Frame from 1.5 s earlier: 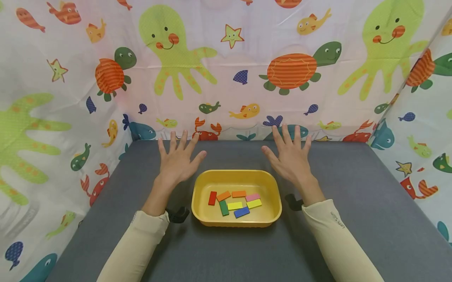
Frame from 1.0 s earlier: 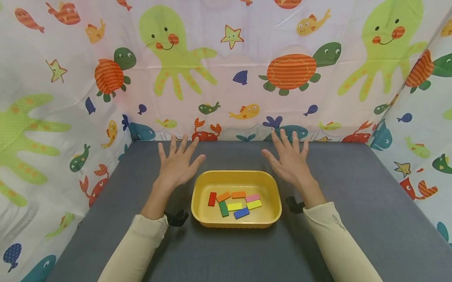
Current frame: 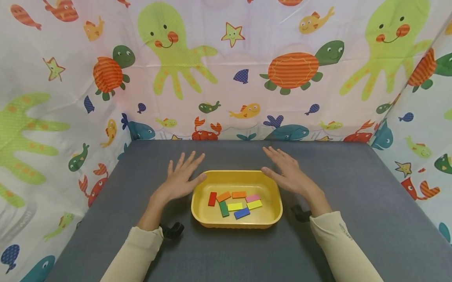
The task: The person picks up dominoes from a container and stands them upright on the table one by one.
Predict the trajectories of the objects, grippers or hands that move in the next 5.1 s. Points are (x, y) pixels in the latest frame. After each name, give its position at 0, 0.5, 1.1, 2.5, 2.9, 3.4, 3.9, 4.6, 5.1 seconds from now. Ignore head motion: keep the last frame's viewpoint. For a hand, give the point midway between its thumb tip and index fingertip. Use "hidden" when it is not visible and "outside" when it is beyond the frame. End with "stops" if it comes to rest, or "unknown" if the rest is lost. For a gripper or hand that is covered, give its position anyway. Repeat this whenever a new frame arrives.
left hand: (207, 164) (210, 173) (212, 180) stops
right hand: (264, 159) (258, 169) (255, 176) (240, 191) (235, 193) (237, 192) (239, 193) stops

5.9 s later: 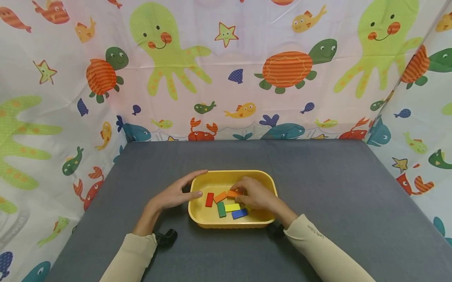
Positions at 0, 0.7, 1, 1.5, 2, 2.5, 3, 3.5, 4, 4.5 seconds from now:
orange domino: (234, 194) (233, 188) (234, 183) (258, 157) (279, 162) (282, 167) (283, 171) stops
right hand: (234, 195) (234, 189) (235, 184) (259, 161) (279, 164) (282, 171) (283, 174) (283, 174) (283, 169) (280, 154)

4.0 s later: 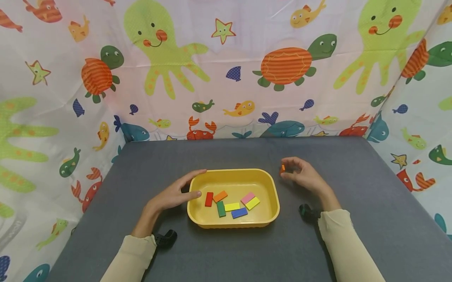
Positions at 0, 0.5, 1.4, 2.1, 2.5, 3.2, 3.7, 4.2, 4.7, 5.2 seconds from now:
right hand: (282, 167) (279, 152) (251, 170) (235, 186) (231, 197) (233, 202) (232, 205) (232, 207) (232, 205) (231, 202)

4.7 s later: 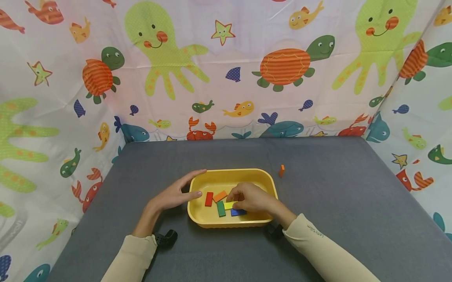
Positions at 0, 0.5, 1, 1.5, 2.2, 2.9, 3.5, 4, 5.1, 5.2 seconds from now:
yellow domino: (230, 205) (229, 204) (230, 204) (230, 204) (230, 192) (247, 174) (271, 158) (285, 155) (290, 165) (290, 167)
right hand: (232, 205) (231, 202) (231, 204) (230, 205) (231, 193) (248, 176) (271, 161) (285, 156) (290, 167) (290, 168)

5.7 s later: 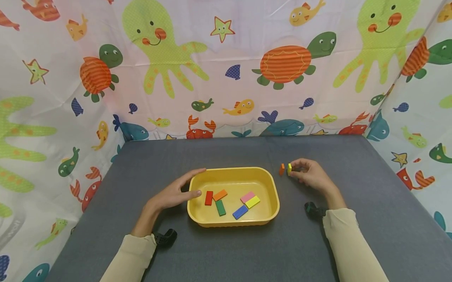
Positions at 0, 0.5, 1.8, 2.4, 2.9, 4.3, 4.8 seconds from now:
right hand: (290, 171) (291, 171) (292, 159) (285, 157) (279, 159) (263, 167) (254, 170)

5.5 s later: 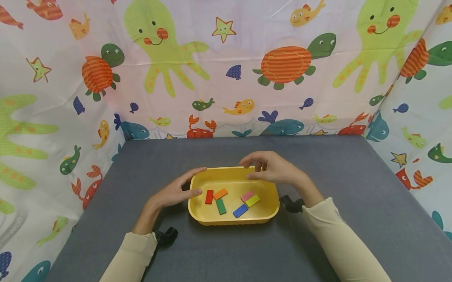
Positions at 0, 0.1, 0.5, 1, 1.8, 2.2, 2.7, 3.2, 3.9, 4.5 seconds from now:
right hand: (245, 172) (243, 173) (239, 177) (238, 179) (232, 179) (226, 180) (221, 189) (221, 193) stops

